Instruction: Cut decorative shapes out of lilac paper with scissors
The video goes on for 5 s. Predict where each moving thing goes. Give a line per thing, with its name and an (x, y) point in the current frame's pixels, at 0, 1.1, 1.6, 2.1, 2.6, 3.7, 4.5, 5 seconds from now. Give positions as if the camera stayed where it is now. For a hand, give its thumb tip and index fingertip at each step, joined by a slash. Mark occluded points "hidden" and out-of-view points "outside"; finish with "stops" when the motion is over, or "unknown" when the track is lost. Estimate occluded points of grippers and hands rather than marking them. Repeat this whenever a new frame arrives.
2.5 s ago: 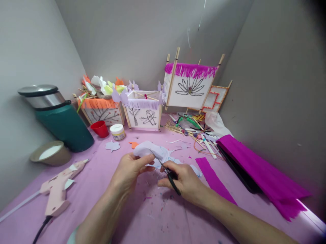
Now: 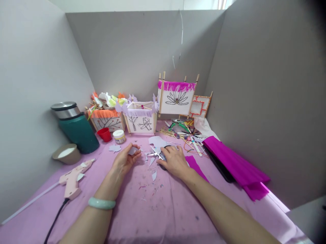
small lilac paper cutout: (133, 150) (134, 150) (135, 152) (133, 151) (134, 151) (141, 154) hidden hidden
left hand: (134, 145)/(135, 146) (132, 144)/(136, 143) (136, 148)/(138, 146) (130, 145)/(136, 145) (132, 146)/(136, 145) (141, 149)/(143, 146) (154, 152)/(151, 156) (153, 154)/(153, 157)
right hand: (158, 159)/(162, 151) (152, 169)/(153, 165) (155, 165)/(156, 164) (156, 163)/(158, 165) (157, 162)/(158, 165) (161, 157)/(160, 161) (171, 143)/(170, 144) (170, 130)/(173, 128)

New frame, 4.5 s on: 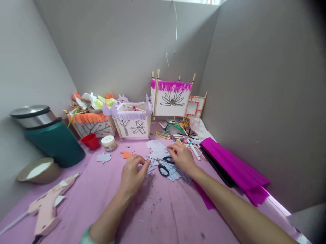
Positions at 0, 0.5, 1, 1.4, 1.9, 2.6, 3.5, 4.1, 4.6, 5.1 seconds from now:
thin wooden stick: hidden hidden hidden (149, 159) (160, 150) (148, 163) (148, 159) (151, 158) hidden hidden
left hand: (150, 162)/(147, 167) (149, 164)/(150, 167) (147, 162)/(148, 166) (150, 159)/(152, 162) (150, 160)/(147, 168) (147, 162)/(146, 166) (147, 164)/(147, 167) (148, 164)/(146, 168) (156, 176)/(154, 186) (157, 177)/(153, 187)
right hand: (168, 148)/(166, 149) (165, 132)/(168, 130) unknown

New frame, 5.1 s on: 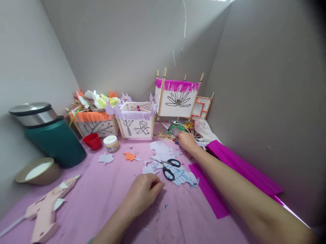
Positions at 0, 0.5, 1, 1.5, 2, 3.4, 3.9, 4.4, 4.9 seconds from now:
thin wooden stick: hidden hidden hidden hidden (167, 144) (152, 166) (156, 167) (156, 162) (153, 169)
left hand: (163, 182)/(159, 193) (161, 181)/(158, 191) (162, 181)/(159, 192) (162, 181)/(159, 192) (155, 170)/(156, 172) (152, 164)/(150, 171) (155, 169)/(154, 173) (156, 167)/(154, 165) (153, 166)/(151, 171)
right hand: (177, 141)/(179, 137) (178, 137)/(180, 134) (177, 140)/(178, 136) (175, 138)/(176, 134) (169, 145)/(168, 144) (155, 164)/(156, 170) (158, 162)/(159, 165) (159, 161)/(155, 158) (153, 167)/(158, 172)

